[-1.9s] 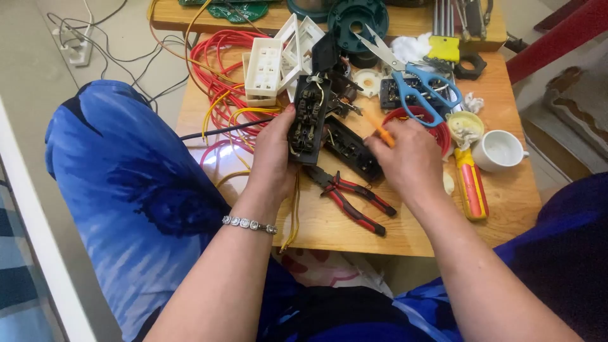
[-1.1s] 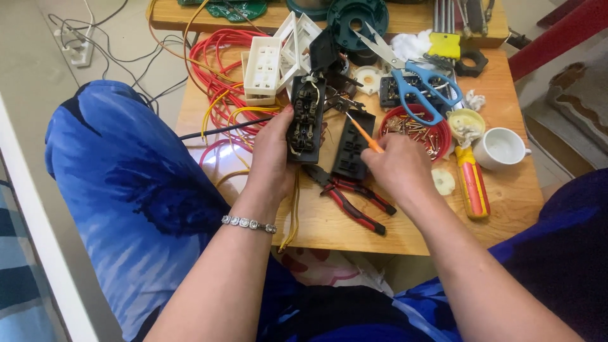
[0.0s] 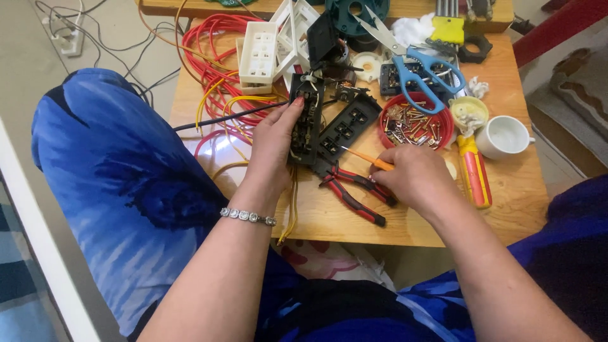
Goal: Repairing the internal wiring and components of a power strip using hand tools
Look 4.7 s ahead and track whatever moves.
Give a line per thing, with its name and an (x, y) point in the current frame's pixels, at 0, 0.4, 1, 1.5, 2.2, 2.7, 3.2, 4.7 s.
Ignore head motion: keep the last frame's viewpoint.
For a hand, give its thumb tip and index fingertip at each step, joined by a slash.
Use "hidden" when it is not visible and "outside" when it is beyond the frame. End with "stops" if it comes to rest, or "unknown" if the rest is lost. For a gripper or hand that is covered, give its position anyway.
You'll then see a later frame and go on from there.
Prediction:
thin orange screwdriver: (373, 161) (368, 142) (386, 115) (349, 112) (334, 117) (333, 118) (332, 117) (315, 125)
left hand: (301, 100)/(294, 102) (303, 103)/(296, 105) (293, 101)/(294, 104) (295, 102)/(296, 99) (301, 103)/(298, 90) (301, 102)/(298, 90) (303, 103)/(300, 92) (296, 118)/(293, 109)
right hand: (376, 177)/(377, 174) (365, 162)/(377, 161) (372, 133)/(370, 126) (354, 129)/(346, 121) (350, 131)/(342, 118) (348, 131)/(339, 118) (347, 130)/(340, 115) (320, 142)/(315, 123)

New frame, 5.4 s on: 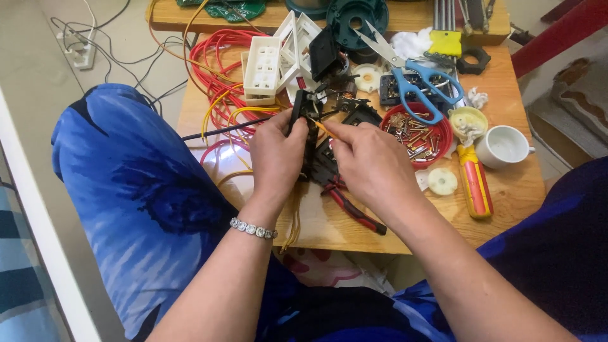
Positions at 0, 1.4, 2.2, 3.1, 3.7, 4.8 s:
black power strip body with wiring: (307, 133) (313, 143) (312, 140) (314, 150) (313, 147) (309, 146)
thin orange screwdriver: (324, 128) (338, 132) (318, 131) (341, 134) (336, 132) (331, 129)
left hand: (301, 121)/(301, 112) (316, 132)/(317, 123) (305, 130)/(306, 124) (313, 139)/(314, 131) (309, 135)/(310, 130) (302, 133)/(304, 126)
right hand: (337, 145)/(326, 127) (358, 144)/(344, 131) (331, 146)/(321, 131) (363, 143)/(343, 131) (358, 137)/(341, 128) (352, 136)/(336, 129)

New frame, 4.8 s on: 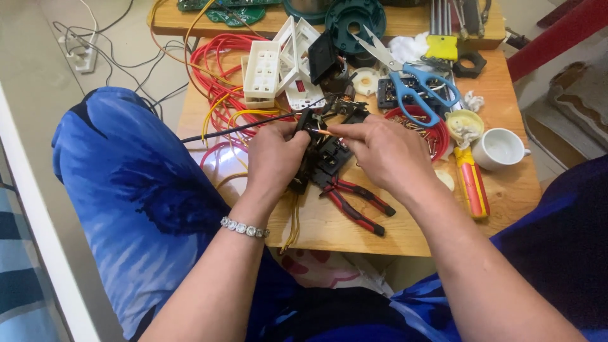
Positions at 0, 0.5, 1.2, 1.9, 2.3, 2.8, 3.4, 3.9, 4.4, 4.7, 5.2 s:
black power strip body with wiring: (308, 149) (307, 153) (309, 158) (308, 126) (300, 115) (301, 114) (305, 113) (302, 116) (307, 121) stops
thin orange screwdriver: (330, 133) (338, 140) (348, 141) (344, 106) (335, 131) (338, 128) (342, 135) (339, 132) (341, 130) (343, 133) (330, 153)
left hand: (301, 136)/(304, 130) (309, 144)/(314, 135) (315, 148)/(320, 135) (296, 103)/(306, 104) (316, 123)/(299, 91) (313, 128)/(299, 96) (314, 133)/(306, 97) (314, 131)/(300, 99) (316, 141)/(310, 100) (315, 142)/(310, 101) (314, 133)/(305, 99)
right hand: (351, 139)/(335, 133) (360, 146)/(342, 139) (371, 147)/(353, 142) (357, 124)/(350, 123) (354, 139)/(343, 130) (357, 137)/(348, 130) (352, 137)/(348, 136) (357, 147)/(344, 130) (358, 140)/(347, 129) (362, 139)/(350, 129) (355, 160)/(339, 153)

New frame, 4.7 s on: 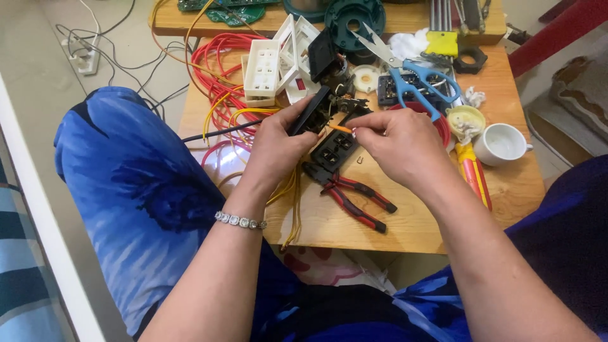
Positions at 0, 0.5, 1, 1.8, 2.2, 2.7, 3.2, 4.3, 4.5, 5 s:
black power strip body with wiring: (308, 120) (307, 121) (309, 120) (314, 123) (320, 132) (320, 128) (314, 123) (304, 120) (303, 120) (301, 125)
thin orange screwdriver: (345, 129) (332, 149) (352, 115) (345, 115) (357, 112) (349, 102) (361, 96) (352, 119) (356, 127) (352, 127)
left hand: (316, 138)/(312, 98) (315, 129)/(306, 96) (315, 122)/(301, 94) (326, 127)/(310, 94) (332, 141)/(320, 100) (329, 131)/(317, 98) (323, 122)/(304, 91) (311, 139)/(308, 96) (308, 139)/(306, 97) (313, 134)/(302, 94)
right hand: (364, 134)/(352, 125) (356, 156)/(341, 149) (375, 134)/(361, 119) (371, 127)/(356, 114) (375, 126)/(365, 114) (367, 121)/(359, 103) (378, 112)/(372, 101) (366, 121)/(358, 113) (364, 123)/(353, 125) (359, 123)/(351, 124)

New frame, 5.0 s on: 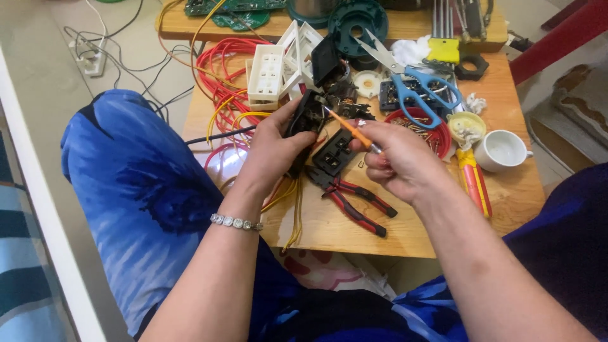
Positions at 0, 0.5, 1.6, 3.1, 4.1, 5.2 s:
black power strip body with wiring: (303, 128) (310, 139) (307, 127) stops
left hand: (314, 137)/(304, 98) (319, 139)/(307, 102) (311, 147)/(309, 103) (308, 149)/(309, 106) stops

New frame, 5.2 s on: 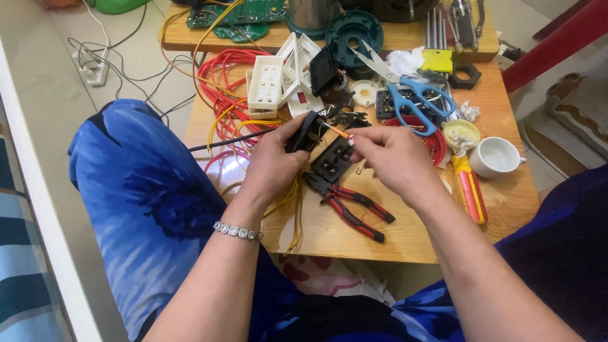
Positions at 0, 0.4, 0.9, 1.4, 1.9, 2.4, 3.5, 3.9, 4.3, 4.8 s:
thin orange screwdriver: (343, 134) (345, 136) (344, 136) (347, 136) (346, 135) (353, 143) (333, 136) stops
right hand: (360, 145)/(351, 136) (362, 145)/(352, 134) (359, 145)/(353, 141) (367, 144)/(360, 137) (361, 138)/(357, 136) (362, 140)/(357, 141) (345, 146)/(338, 137) (338, 146)/(334, 137) (344, 152)/(334, 136) (337, 145)/(333, 155)

